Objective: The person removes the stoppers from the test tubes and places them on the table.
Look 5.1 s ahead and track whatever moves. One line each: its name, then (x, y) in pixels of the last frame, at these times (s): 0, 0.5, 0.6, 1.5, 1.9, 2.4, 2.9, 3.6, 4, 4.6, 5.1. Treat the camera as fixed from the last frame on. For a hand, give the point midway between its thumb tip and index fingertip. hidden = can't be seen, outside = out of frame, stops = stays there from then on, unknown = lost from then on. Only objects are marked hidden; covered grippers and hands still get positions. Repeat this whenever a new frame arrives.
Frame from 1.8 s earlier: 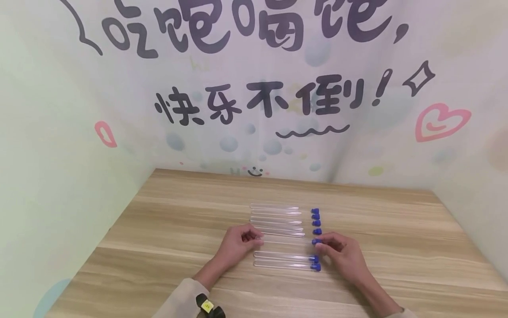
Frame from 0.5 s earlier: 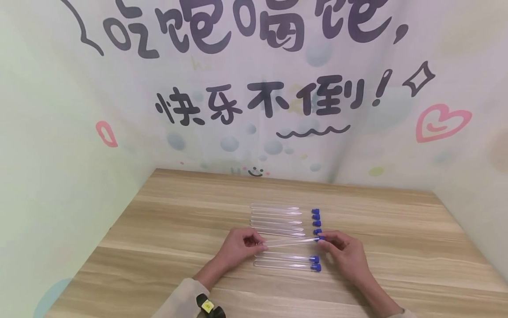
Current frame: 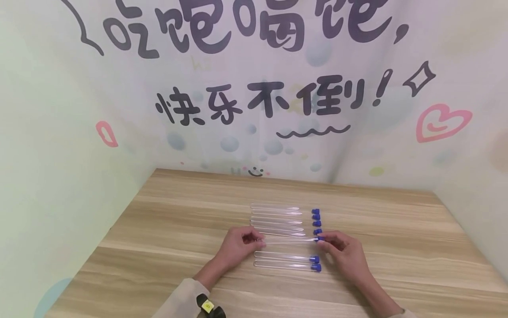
right hand: (318, 240) (319, 239) (320, 238) (322, 245) (322, 246) (322, 246) (322, 246) (325, 239) (321, 246) (316, 252) (314, 254)

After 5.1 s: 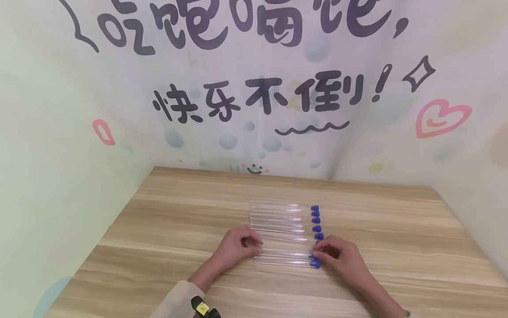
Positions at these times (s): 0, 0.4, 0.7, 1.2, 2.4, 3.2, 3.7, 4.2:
clear test tube: (284, 253) (285, 252) (284, 250) (284, 249) (286, 242) stops
blue stopper: (313, 256) (312, 254) (313, 253) (313, 251) (316, 243) stops
right hand: (313, 252) (312, 254) (312, 254) (312, 252) (316, 244) stops

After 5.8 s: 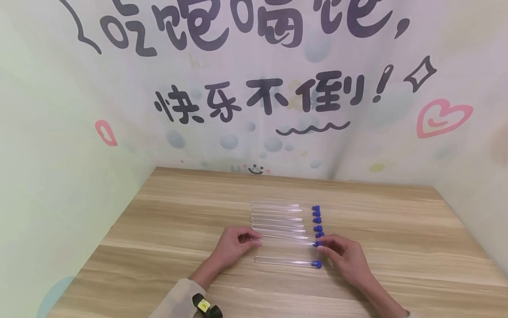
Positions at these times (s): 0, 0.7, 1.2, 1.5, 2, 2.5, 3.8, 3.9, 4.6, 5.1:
left hand: (261, 240) (259, 241) (259, 242) (260, 242) (260, 243) (260, 242) (265, 254) (266, 256) (266, 257) (264, 253)
right hand: (317, 244) (323, 246) (322, 248) (323, 249) (323, 249) (323, 249) (315, 263) (315, 265) (315, 263) (317, 258)

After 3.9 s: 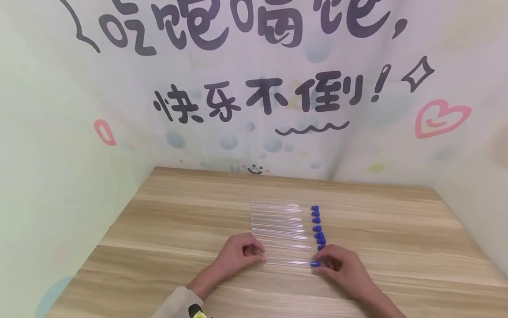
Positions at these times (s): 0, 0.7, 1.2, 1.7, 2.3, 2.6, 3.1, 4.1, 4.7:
clear test tube: (287, 261) (287, 259) (287, 255) (289, 258) (290, 258) (290, 257) (289, 257) (285, 252) (283, 248)
blue stopper: (316, 263) (317, 260) (318, 256) (319, 254) (319, 253) (319, 252) (319, 251) (316, 254) (320, 250)
left hand: (265, 256) (265, 257) (264, 253) (265, 260) (265, 261) (264, 261) (264, 260) (262, 250) (259, 246)
right hand: (314, 265) (314, 263) (316, 258) (317, 255) (317, 254) (317, 254) (318, 253) (316, 255) (319, 251)

